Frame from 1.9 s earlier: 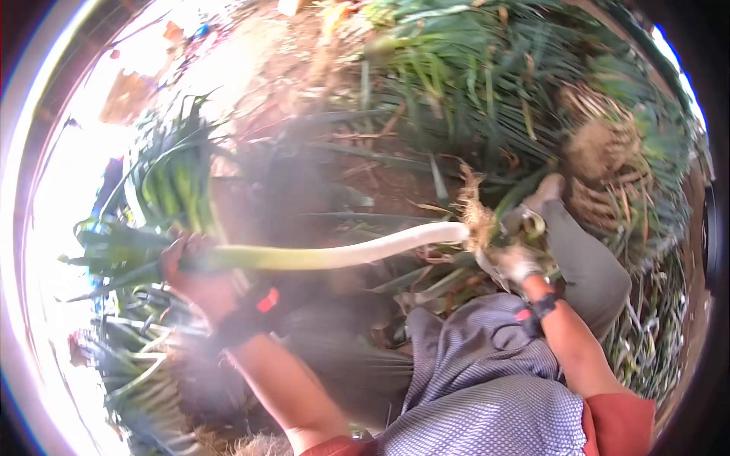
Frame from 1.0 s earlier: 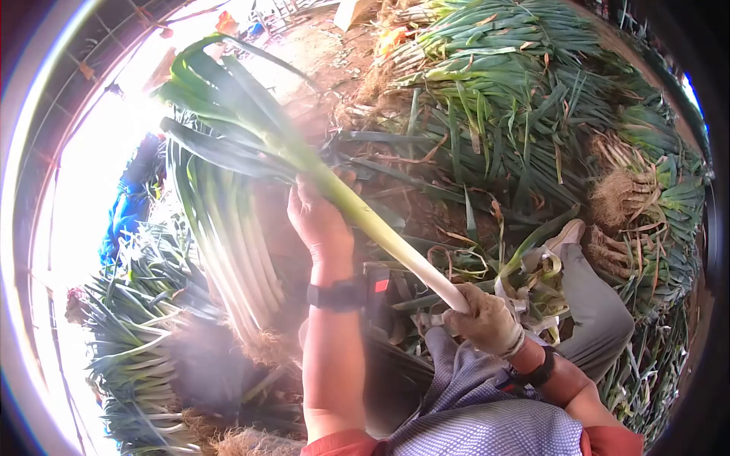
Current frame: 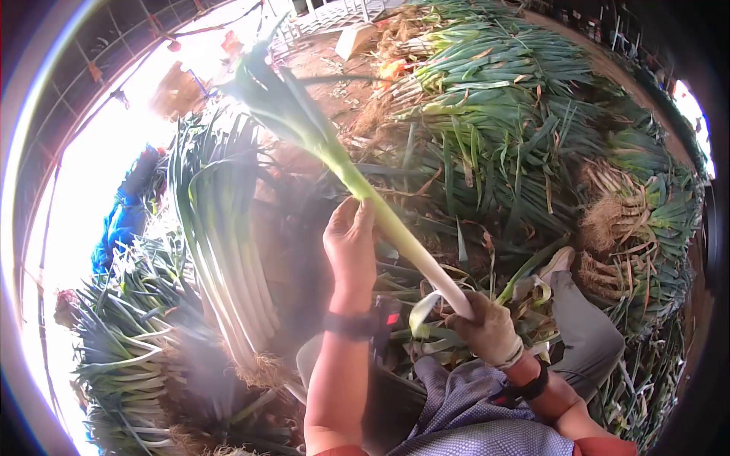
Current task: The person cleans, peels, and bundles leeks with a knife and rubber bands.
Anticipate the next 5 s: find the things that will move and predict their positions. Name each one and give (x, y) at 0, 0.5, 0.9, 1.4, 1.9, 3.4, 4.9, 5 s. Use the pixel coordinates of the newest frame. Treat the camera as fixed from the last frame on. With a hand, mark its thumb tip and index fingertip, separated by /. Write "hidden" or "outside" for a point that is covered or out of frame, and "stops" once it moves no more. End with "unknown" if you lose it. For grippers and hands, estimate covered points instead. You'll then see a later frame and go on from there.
single leek: (359, 188) (348, 216) (362, 246) (401, 286) (414, 304) (425, 294) (350, 263) (291, 288)
peeled outer leek leaf: hidden (371, 195) (517, 241) (433, 306) (438, 300) (527, 309) stops
left hand: (365, 201)/(373, 198) (388, 219)/(381, 217) (397, 237)/(404, 232) (424, 287)/(432, 288) (425, 309)/(432, 308) (443, 291)/(450, 298) (369, 281)/(377, 286) (306, 301)/(318, 297)
right hand: (453, 321)/(458, 297) (442, 328)/(448, 309) (427, 299)/(425, 300) (432, 322)/(434, 325) (449, 313)/(450, 312) (502, 324)/(513, 310) (470, 350)/(465, 349) (470, 348)/(463, 352)

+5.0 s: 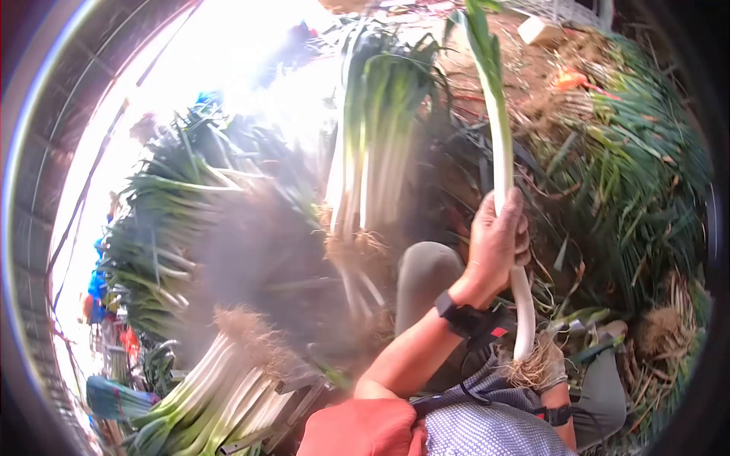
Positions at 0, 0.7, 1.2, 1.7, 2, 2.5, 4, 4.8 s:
left hand: (515, 193)/(516, 198) (275, 257)/(278, 255) (347, 203)/(349, 189) (560, 272)/(565, 246) (529, 329)/(536, 303) (494, 370)/(499, 356) (583, 374)/(600, 341) (433, 221)/(444, 187)
right hand: (543, 335)/(533, 337) (534, 333)/(527, 342) (626, 324)/(621, 325) (593, 420)/(597, 426) (573, 412)/(561, 434) (555, 369)/(540, 378) (578, 452)/(578, 449) (557, 448)/(559, 444)

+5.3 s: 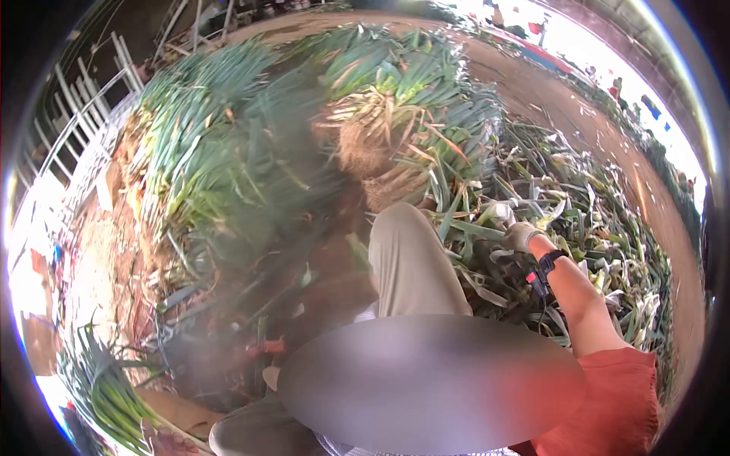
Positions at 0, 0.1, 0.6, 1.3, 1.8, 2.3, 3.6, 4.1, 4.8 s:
bundle of unpeeled leeks: (390, 97) (390, 97) (390, 97) (390, 97) (390, 97) (390, 97) (390, 97) (390, 118) (390, 154)
thin green leaf scrap: hidden hidden hidden (321, 196) (278, 257) hidden hidden hidden hidden
left hand: (173, 449)/(155, 426) (177, 413)/(165, 391) (265, 300)/(266, 304) (339, 239)/(333, 242) (305, 282)/(308, 282) (118, 350)/(114, 342) (290, 259)/(290, 268) unknown
right hand: (496, 243)/(506, 240) (489, 244)/(497, 241) (419, 181)/(431, 168) (341, 214)/(340, 220) (362, 232)/(366, 238) (385, 238)/(389, 240) (393, 130)/(400, 120) unknown

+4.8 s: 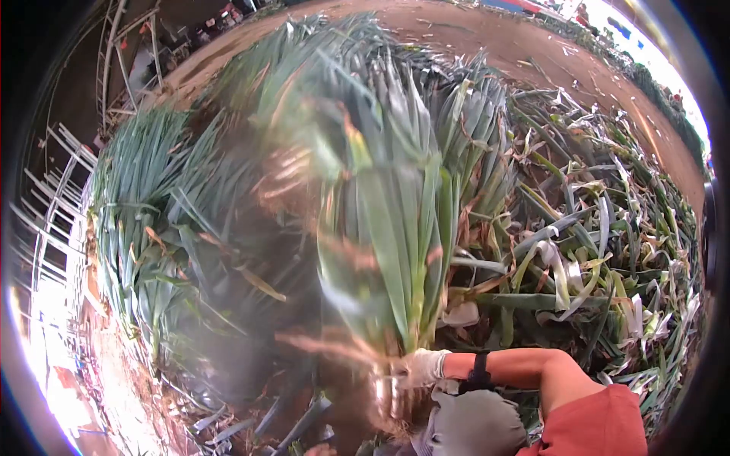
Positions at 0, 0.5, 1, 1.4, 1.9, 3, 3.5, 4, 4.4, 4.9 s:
bundle of unpeeled leeks: (382, 245) (334, 321) (301, 377) outside (247, 453) (258, 423) stops
bundle of unpeeled leeks: (479, 160) (479, 160) (479, 160) (479, 160) (479, 160) (453, 181) (448, 253) (428, 279) (434, 266) (428, 261)
left hand: (326, 449)/(330, 444) (403, 408)/(377, 394) (391, 411)/(383, 404) (362, 439)/(359, 435) (308, 447)/(292, 445) (383, 426)/(381, 424) (366, 412)/(363, 406) (411, 392)/(376, 372) (413, 389)/(375, 367) (412, 384)/(376, 365)
right hand: (401, 375)/(381, 360) (335, 254)/(332, 236) (300, 282)/(311, 276) outside/(145, 455) (305, 329)/(316, 303) (423, 241)/(435, 224) (413, 360)/(420, 355) (422, 223)/(430, 204) (442, 195)/(451, 170) (441, 192)/(451, 169)

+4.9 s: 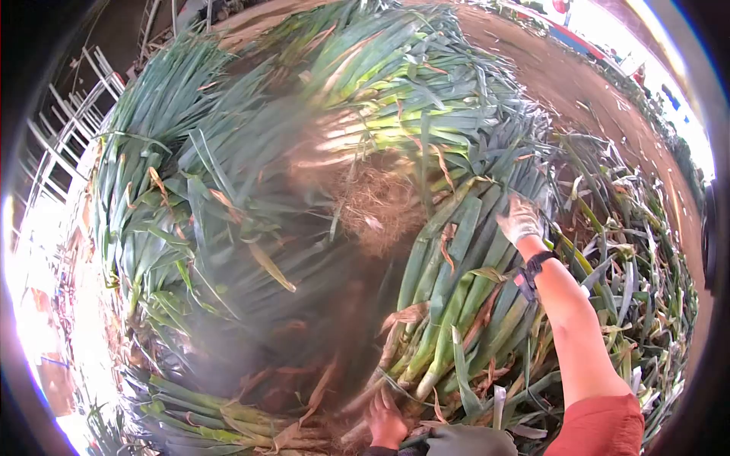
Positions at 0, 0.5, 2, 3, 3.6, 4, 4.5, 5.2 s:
bundle of unpeeled leeks: (462, 285) (463, 287) (201, 383) (198, 365) stops
long knife with orange handle: hidden hidden hidden hidden outside outside (166, 455) (357, 354)
green bundle tie: (399, 390) (399, 390) (399, 390) (399, 390) (399, 390) (399, 390) (346, 376) (281, 352)
left hand: (415, 414)/(382, 388) (406, 417)/(382, 385) (297, 449)/(289, 437) outside outside outside outside (295, 384)/(277, 379)
right hand: (499, 217)/(514, 195) (509, 210)/(510, 186) outside/(152, 438) outside outside outside outside (436, 401)/(456, 388)

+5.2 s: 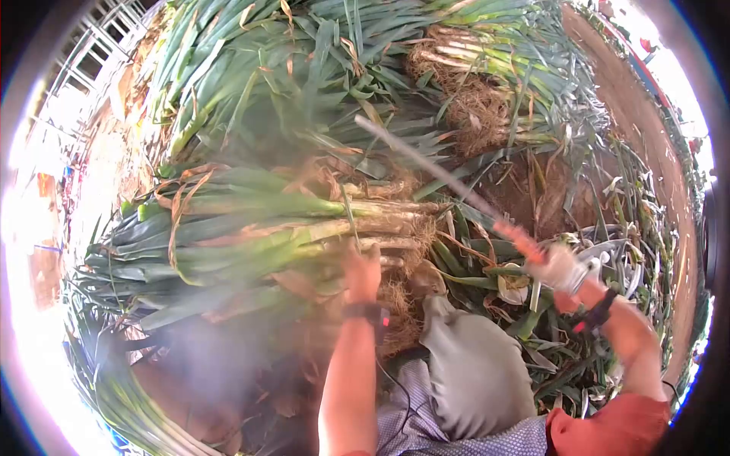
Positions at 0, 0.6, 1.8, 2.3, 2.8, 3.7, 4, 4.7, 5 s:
long knife with orange handle: (479, 205) (416, 245) (390, 258) (331, 199) (189, 264) (181, 342) (213, 347) (233, 332) (232, 332)
green bundle tie: (350, 217) (351, 225) (342, 241) (202, 385) hidden hidden hidden hidden hidden
long green leek leaves: hidden hidden hidden hidden hidden outside (187, 419) hidden hidden
left hand: (375, 243)/(350, 238) (352, 257)/(352, 274) (348, 271)/(356, 284) (131, 435)/(133, 433) (126, 287)/(126, 286) outside (174, 420)/(176, 412) (190, 332)/(189, 328) (195, 330)/(192, 325)
right hand: (531, 268)/(541, 266) (464, 295)/(461, 289) (443, 286)/(434, 298) (402, 259)/(399, 253) (225, 270)/(227, 263) (226, 350)/(232, 350) (238, 361)/(247, 348) (253, 348)/(258, 336) (244, 348)/(248, 334)

